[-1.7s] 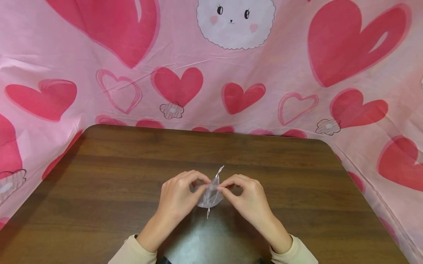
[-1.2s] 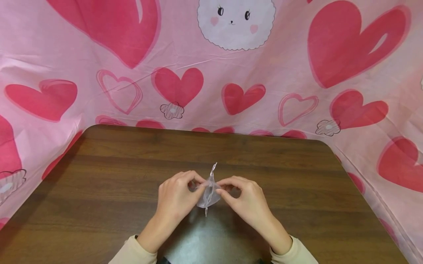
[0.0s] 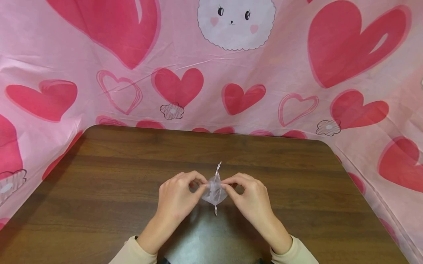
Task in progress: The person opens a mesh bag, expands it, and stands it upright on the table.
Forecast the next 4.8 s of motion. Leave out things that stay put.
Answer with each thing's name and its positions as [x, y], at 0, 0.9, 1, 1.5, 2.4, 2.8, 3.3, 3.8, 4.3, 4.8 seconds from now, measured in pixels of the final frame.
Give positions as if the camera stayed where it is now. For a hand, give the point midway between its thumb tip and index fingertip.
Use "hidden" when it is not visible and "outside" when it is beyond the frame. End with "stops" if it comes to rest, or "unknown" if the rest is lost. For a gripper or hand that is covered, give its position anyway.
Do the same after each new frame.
small sheer white mesh drawstring bag: [215, 191] [212, 193] [211, 192] [211, 192] [206, 194] [208, 192] [210, 185] [211, 183] [209, 182] [211, 189]
left hand: [206, 187] [211, 186] [208, 184] [206, 184] [204, 186] [206, 180] [203, 178] [203, 184] [199, 180] [209, 187]
right hand: [222, 187] [220, 189] [219, 190] [221, 190] [215, 194] [215, 193] [222, 187] stops

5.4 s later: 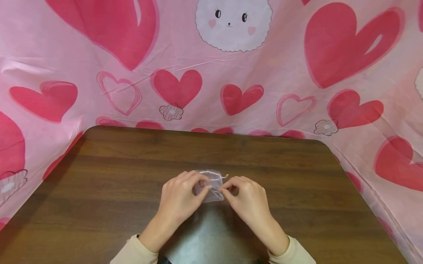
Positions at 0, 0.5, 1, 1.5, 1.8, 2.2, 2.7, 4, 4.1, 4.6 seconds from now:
small sheer white mesh drawstring bag: [210, 186] [211, 188] [211, 194] [212, 186] [213, 184] [210, 195] [211, 192] stops
left hand: [208, 186] [207, 189] [205, 184] [203, 181] [203, 181] [207, 186] [204, 182] [205, 188] [204, 187] [214, 193]

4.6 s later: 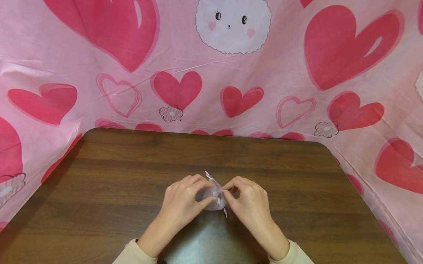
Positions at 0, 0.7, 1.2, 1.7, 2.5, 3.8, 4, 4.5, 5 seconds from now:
left hand: [214, 195] [203, 187] [204, 193] [201, 190] [206, 189] [206, 192] [204, 190] [208, 189] [205, 184]
right hand: [224, 192] [220, 197] [224, 195] [217, 197] [224, 191] [221, 189] [222, 189] [223, 190] [220, 195]

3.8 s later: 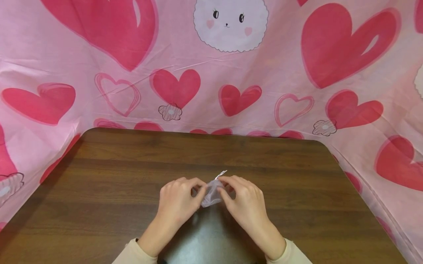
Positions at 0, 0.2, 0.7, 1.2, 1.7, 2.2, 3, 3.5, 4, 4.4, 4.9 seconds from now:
small sheer white mesh drawstring bag: [211, 193] [211, 190] [211, 190] [209, 191] [211, 191] [209, 188] [205, 182] [206, 181] [208, 177] [210, 179] [207, 188]
left hand: [204, 189] [202, 188] [206, 187] [204, 182] [205, 185] [200, 179] [194, 174] [194, 174] [195, 179] [190, 177] [198, 178]
right hand: [219, 187] [220, 187] [222, 187] [218, 192] [220, 188] [220, 182] [219, 189] [219, 194] [226, 181] [227, 178] [219, 183]

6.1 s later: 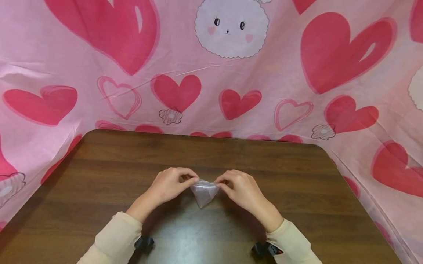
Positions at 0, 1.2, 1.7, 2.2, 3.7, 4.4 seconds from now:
left hand: [198, 182] [201, 182] [199, 188] [197, 187] [201, 182] [209, 180]
right hand: [216, 186] [210, 185] [210, 187] [214, 187] [222, 184] [218, 177]

